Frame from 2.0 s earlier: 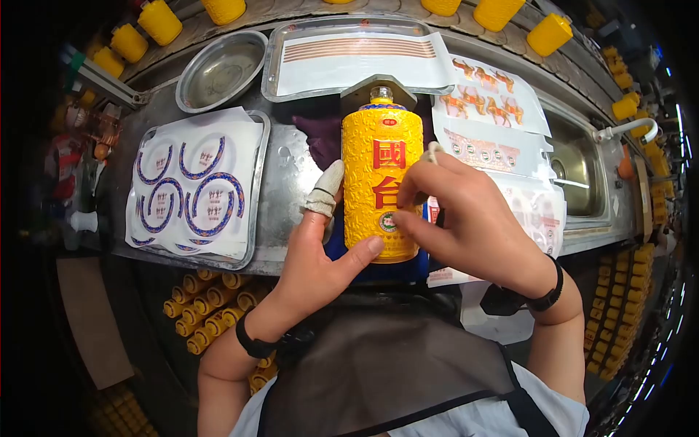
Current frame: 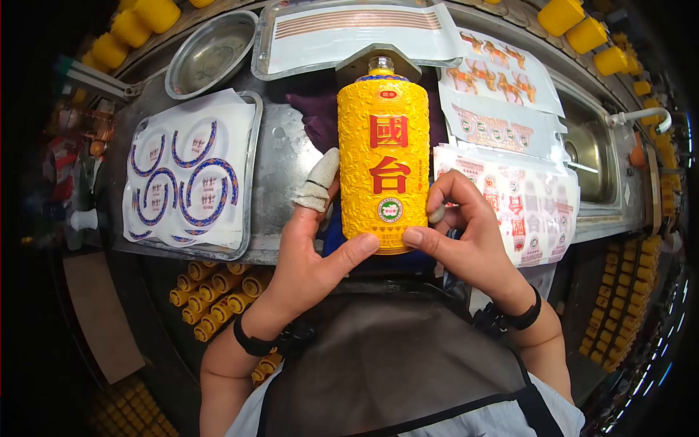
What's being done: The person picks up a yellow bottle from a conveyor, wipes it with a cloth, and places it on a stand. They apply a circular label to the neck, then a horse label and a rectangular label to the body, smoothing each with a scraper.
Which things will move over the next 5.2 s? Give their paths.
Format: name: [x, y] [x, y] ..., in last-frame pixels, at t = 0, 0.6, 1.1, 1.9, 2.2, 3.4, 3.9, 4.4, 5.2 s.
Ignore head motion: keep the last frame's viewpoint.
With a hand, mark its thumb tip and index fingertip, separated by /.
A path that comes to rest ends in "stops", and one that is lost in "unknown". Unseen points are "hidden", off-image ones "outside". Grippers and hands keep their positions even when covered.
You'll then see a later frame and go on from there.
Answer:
dark blue scraper: hidden hidden hidden hidden hidden hidden [432, 236] [383, 221] [460, 247]
right hand: [405, 236]/[432, 213] [415, 228]/[431, 211] [407, 231]/[432, 211] [425, 227]/[433, 210] [419, 230]/[431, 211] [443, 200]/[446, 193] [423, 237]/[427, 221] [415, 239]/[396, 231] [458, 232]/[470, 218]

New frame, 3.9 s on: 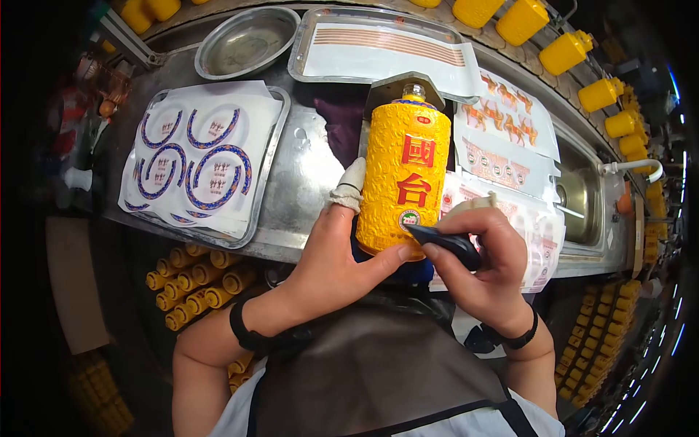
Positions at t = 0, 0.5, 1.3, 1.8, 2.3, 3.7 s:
dark blue scraper: [446, 245] [407, 226] [460, 262] [455, 260] [385, 278] [458, 264]
left hand: [403, 249]/[365, 166] [399, 253]/[364, 169] [392, 243]/[364, 169] [390, 282]/[390, 237] [340, 273]/[335, 221] [393, 278]/[418, 246]
right hand: [436, 246]/[444, 231] [431, 246]/[422, 234] [460, 248]/[472, 238] [453, 250]/[470, 236] [391, 305]/[378, 294] [459, 250]/[476, 234]

